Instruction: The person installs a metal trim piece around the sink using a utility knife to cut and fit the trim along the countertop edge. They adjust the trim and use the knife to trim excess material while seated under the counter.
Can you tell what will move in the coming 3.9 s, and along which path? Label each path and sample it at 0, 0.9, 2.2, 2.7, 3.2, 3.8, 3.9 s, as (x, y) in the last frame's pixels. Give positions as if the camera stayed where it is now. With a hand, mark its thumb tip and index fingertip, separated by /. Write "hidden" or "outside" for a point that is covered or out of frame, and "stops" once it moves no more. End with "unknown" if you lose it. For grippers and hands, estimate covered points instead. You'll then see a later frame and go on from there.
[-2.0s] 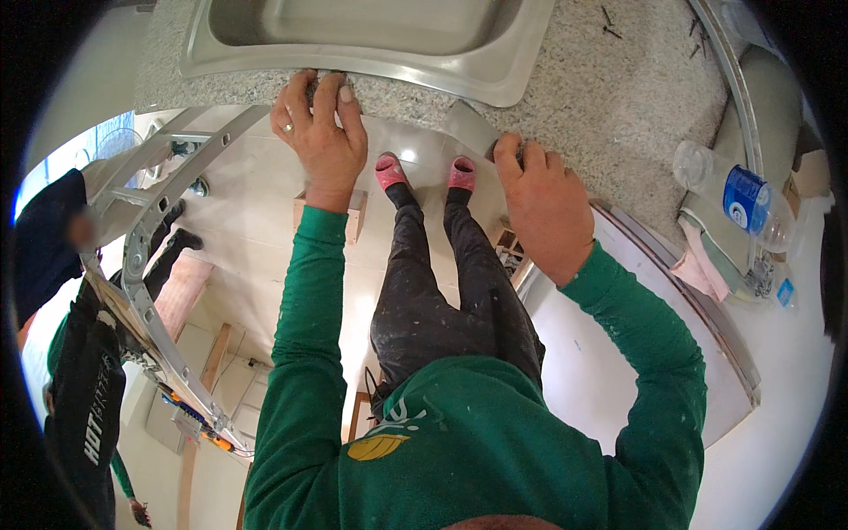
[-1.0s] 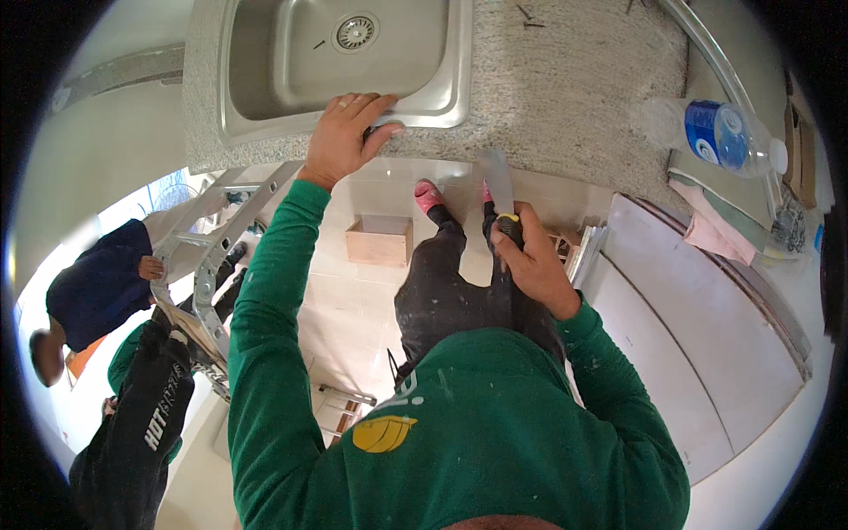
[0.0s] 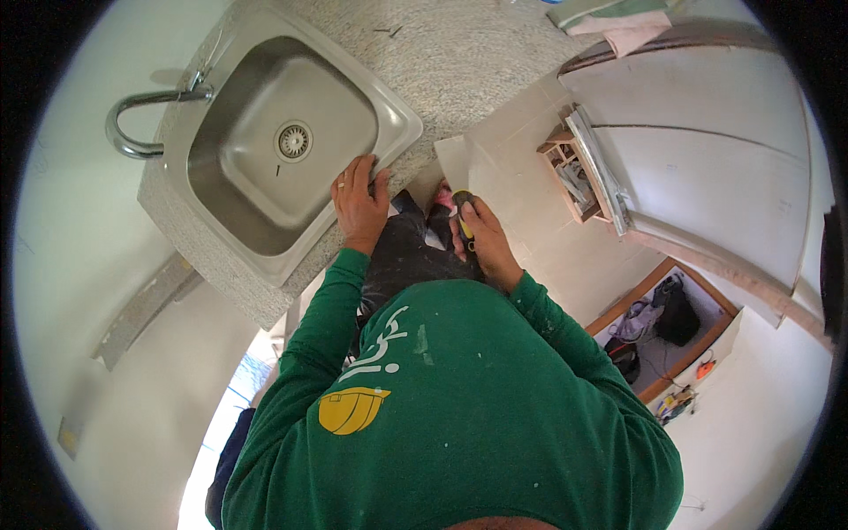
putty knife with black and yellow handle: (461, 193) (388, 211) (388, 195) (385, 192) (391, 187) (401, 185) (403, 183)
left hand: (385, 172)/(370, 156) (365, 221)/(363, 216) (371, 200)/(359, 214) (370, 216)/(368, 200) (377, 209)/(376, 195) (385, 214)/(400, 199) (385, 214)/(405, 205)
right hand: (464, 204)/(450, 203) (381, 217)/(371, 223) (377, 200)/(369, 210) (375, 196)/(364, 207) (376, 194)/(370, 204) (381, 215)/(375, 213) (380, 216)/(377, 213)

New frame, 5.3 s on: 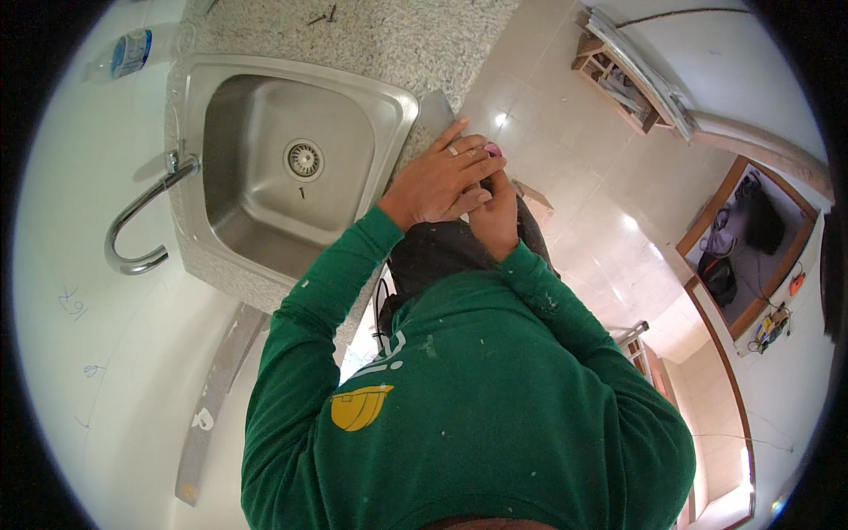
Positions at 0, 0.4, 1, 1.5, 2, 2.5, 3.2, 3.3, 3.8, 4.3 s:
putty knife with black and yellow handle: (444, 130) (434, 118) (445, 125) (439, 130) (442, 153) (440, 146) (458, 116) (458, 113) (442, 122) (456, 117)
left hand: (490, 197)/(498, 160) (491, 195)/(492, 157) (484, 171)/(473, 159) (477, 162)/(463, 153) (472, 169)/(462, 158) (477, 169)/(467, 158) (486, 156)/(489, 129) (489, 157)/(495, 128) (488, 171)/(481, 157) (500, 152)/(488, 138)
right hand: (466, 178)/(473, 156) (452, 171)/(456, 152) (479, 168)/(469, 165) (467, 164)/(453, 169) (481, 163)/(456, 164) (479, 184)/(455, 186) (493, 143)/(486, 140) (496, 141)/(490, 140) (459, 178)/(445, 183) (492, 154)/(482, 166)

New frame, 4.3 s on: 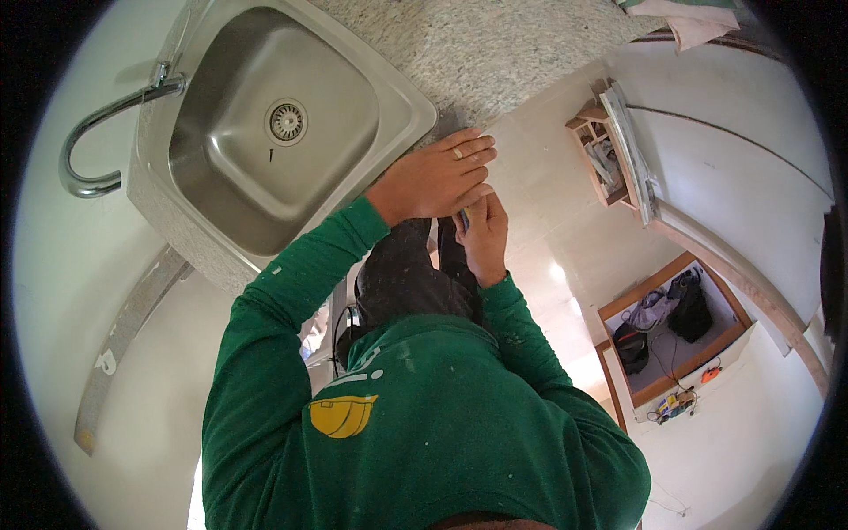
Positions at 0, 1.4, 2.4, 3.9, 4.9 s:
putty knife with black and yellow handle: (458, 143) (437, 151) (453, 153) (477, 130) (491, 121)
left hand: (488, 194)/(480, 175) (476, 217)/(465, 207) (491, 222)/(475, 207) (539, 176)/(523, 171) (560, 162)/(533, 158)
right hand: (476, 190)/(461, 196) (425, 209)/(419, 215) (490, 210)/(476, 203) (526, 178)/(516, 177) (611, 228)/(629, 167)

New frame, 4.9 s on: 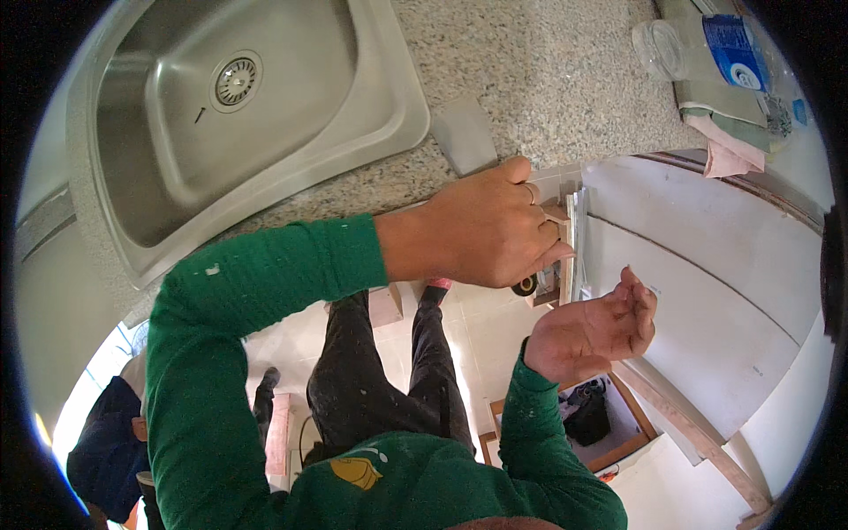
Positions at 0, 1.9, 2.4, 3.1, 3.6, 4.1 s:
putty knife with black and yellow handle: (485, 179) (486, 165) (482, 158) (469, 161) (465, 170) (468, 175)
left hand: (553, 261)/(521, 244) (548, 223)/(524, 218) (542, 212)/(531, 202) (528, 262)/(513, 241) (523, 271)/(529, 236) (516, 246)/(542, 219)
right hand: (605, 364)/(640, 291) (616, 329)/(640, 261) (547, 228)/(544, 193) (497, 244)/(513, 201) (507, 241)/(511, 195) (567, 307)/(593, 261)

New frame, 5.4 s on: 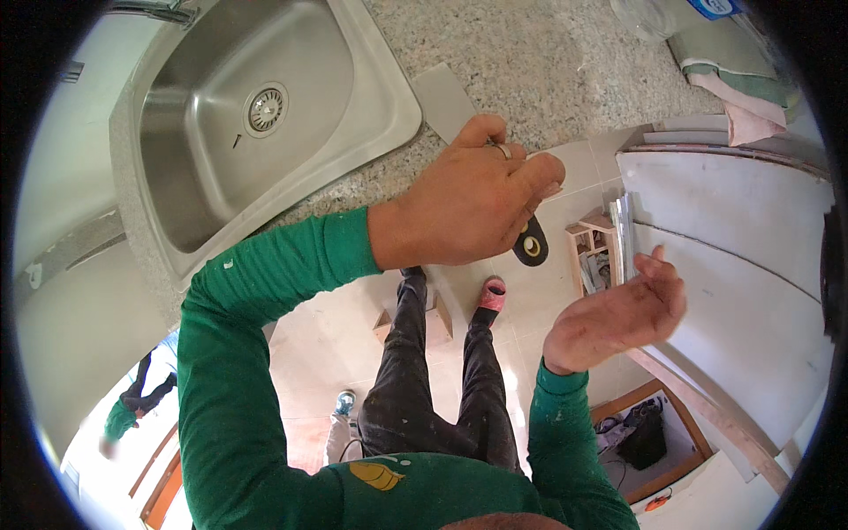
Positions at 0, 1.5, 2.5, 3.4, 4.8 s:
putty knife with black and yellow handle: (480, 151) (485, 137) (496, 132) (481, 145) (473, 138)
left hand: (534, 193)/(555, 181) (536, 185)/(563, 175) (527, 174)/(555, 153) (530, 171)/(553, 156) (526, 153)/(547, 135)
right hand: (622, 305)/(651, 237) (582, 303)/(661, 203) (525, 197)/(552, 164) (555, 228)/(565, 200) (543, 266)/(603, 218)

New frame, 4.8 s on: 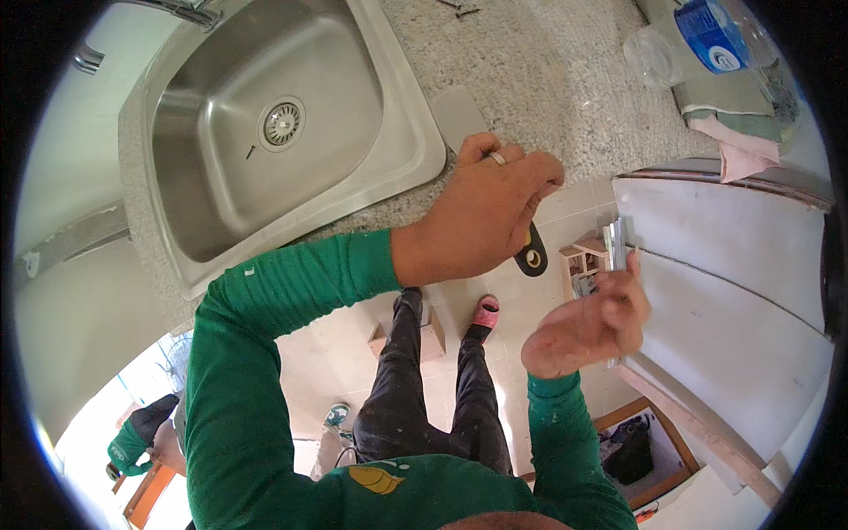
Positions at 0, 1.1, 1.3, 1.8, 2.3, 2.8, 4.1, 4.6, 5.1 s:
putty knife with black and yellow handle: (489, 172) (491, 140) (484, 142) (488, 126) (488, 117) (494, 109) (472, 133) (514, 169) (501, 199)
left hand: (536, 189)/(557, 174) (541, 153)/(552, 142) (536, 149)/(548, 140) (535, 137)/(545, 129) (525, 123)/(538, 119) (515, 110)/(526, 102) (529, 260)/(554, 246) (535, 262)/(557, 256) (532, 277)/(549, 258)
right hand: (549, 294)/(602, 253) (546, 223)/(581, 172) (573, 269)/(598, 220) (577, 277)/(621, 227) (591, 260)/(624, 198) (523, 153)/(548, 123) (473, 224)/(483, 173) (530, 246)/(549, 195) (519, 284)/(540, 258)

